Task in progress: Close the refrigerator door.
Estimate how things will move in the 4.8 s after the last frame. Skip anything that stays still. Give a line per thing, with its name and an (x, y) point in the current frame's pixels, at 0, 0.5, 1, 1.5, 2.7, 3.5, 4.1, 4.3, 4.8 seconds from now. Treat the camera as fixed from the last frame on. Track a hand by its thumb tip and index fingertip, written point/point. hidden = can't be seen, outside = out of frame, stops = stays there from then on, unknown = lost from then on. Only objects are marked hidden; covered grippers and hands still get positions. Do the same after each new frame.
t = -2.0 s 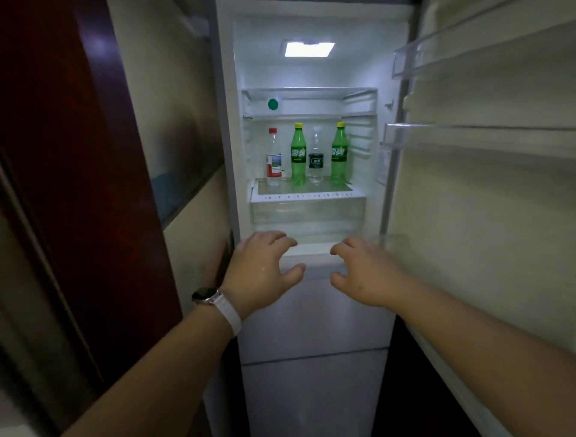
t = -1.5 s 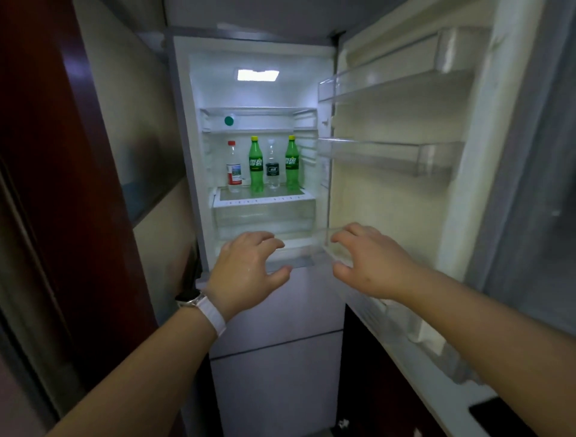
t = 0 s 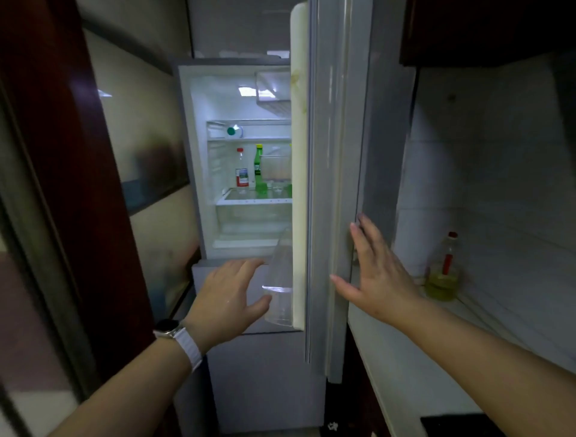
upper refrigerator door: (320, 185) (283, 179) (257, 167) (248, 174) (243, 163) (222, 179) stops
left hand: (270, 296)/(263, 261) (210, 268)/(206, 242) (168, 254)/(167, 236) (168, 253)/(168, 233) (204, 231)/(198, 219) (211, 230)/(209, 213) (260, 261)/(267, 245) (285, 275)/(296, 256) (427, 408)/(451, 359)
right hand: (331, 278)/(355, 219) (249, 253)/(258, 202) (186, 234)/(200, 191) (192, 226)/(198, 195) (224, 211)/(218, 195) (226, 214)/(225, 195) (282, 259)/(294, 241) (310, 272)/(326, 250) outside/(545, 405)

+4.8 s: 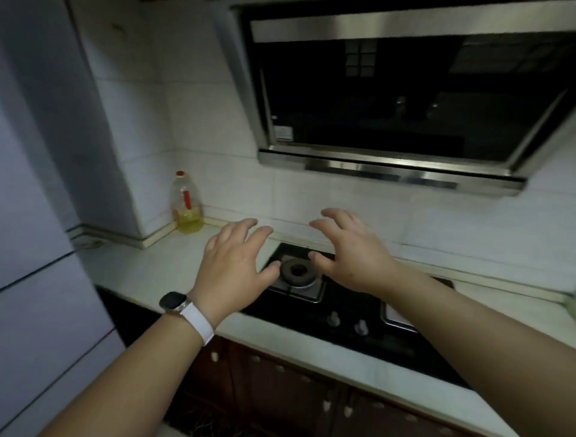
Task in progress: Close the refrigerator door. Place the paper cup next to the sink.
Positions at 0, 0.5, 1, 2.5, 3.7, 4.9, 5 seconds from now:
left hand: (278, 264)/(269, 232) (555, 313)/(540, 271) outside outside outside outside outside
right hand: (310, 253)/(312, 219) outside outside outside outside outside outside

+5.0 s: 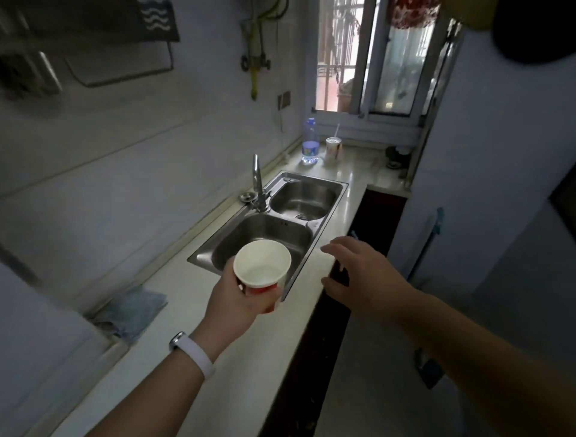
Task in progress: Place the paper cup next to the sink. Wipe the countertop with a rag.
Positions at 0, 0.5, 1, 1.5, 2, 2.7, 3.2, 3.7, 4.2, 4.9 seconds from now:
red and white open paper cup: (262, 273) (364, 223) (375, 194) (349, 157) (331, 146) (337, 136) (334, 142) (327, 149) (328, 145) (338, 124)
left hand: (280, 291)/(256, 256) (391, 239)/(373, 204) (401, 203)/(376, 179) (364, 161)/(349, 147) (342, 148)/(328, 140) (346, 140)/(332, 135) (341, 148)/(329, 144) (333, 157)/(321, 151) (332, 155)/(320, 153) (316, 130)/(305, 127)
right hand: (321, 280)/(319, 245) (437, 228)/(430, 205) (440, 200)/(436, 179) (393, 162)/(392, 148) (367, 145)/(365, 134) (355, 138)/(352, 132) (347, 143)/(345, 139) (339, 152)/(337, 148) (336, 154)/(333, 151) (323, 133)/(316, 129)

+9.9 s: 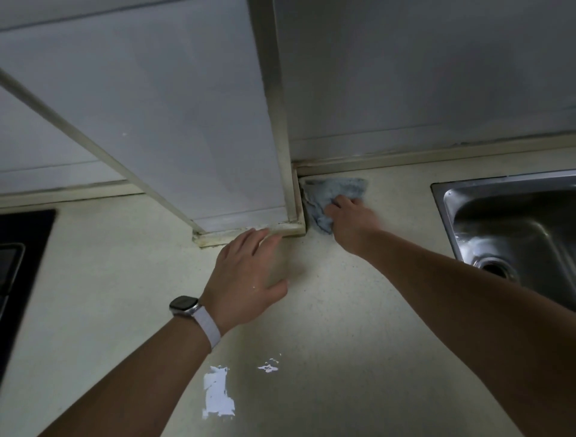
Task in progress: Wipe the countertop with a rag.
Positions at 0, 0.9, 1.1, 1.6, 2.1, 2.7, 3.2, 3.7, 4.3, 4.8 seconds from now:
gray-blue rag: (332, 199) (289, 335) (289, 341) (287, 356) (287, 326) (218, 295) (154, 309) (144, 340) (278, 316) (371, 309)
left hand: (287, 279)/(279, 233) (228, 357)/(230, 295) (230, 367)/(232, 309) (229, 376)/(231, 317) (212, 347)/(216, 293) (145, 332)/(142, 292) (75, 370)/(75, 325) (89, 388)/(79, 345) (214, 339)/(202, 291) (275, 319)/(262, 271)
right hand: (337, 223)/(328, 205) (273, 391)/(282, 365) (272, 399)/(282, 372) (260, 366)/(282, 326) (253, 330)/(275, 287) (184, 307)/(200, 264) (116, 331)/(134, 285) (107, 371)/(120, 321) (250, 331)/(257, 292) (344, 312)/(353, 275)

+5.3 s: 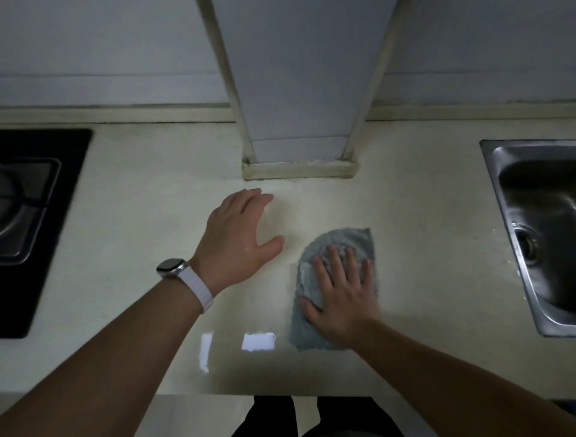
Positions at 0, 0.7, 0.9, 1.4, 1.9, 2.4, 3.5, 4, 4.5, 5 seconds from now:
gray-blue rag: (335, 287) (203, 227) (220, 228) (364, 227) (397, 230) (403, 232) (426, 245) (460, 207) (425, 184) (405, 147)
left hand: (282, 236)/(269, 195) (174, 236)/(166, 206) (196, 231)/(187, 199) (311, 231)/(297, 198) (365, 233)/(361, 207) (393, 247)/(391, 215) (429, 244)/(429, 230) (431, 207)/(422, 202) (400, 160)/(404, 156) (382, 112)/(380, 112)
right hand: (301, 295)/(317, 255) (170, 250)/(174, 206) (188, 246)/(193, 208) (339, 228)/(346, 198) (401, 220)/(403, 197) (427, 247)/(423, 217) (440, 234)/(441, 229) (496, 192)/(495, 199) (460, 160)/(447, 164) (427, 117)/(418, 116)

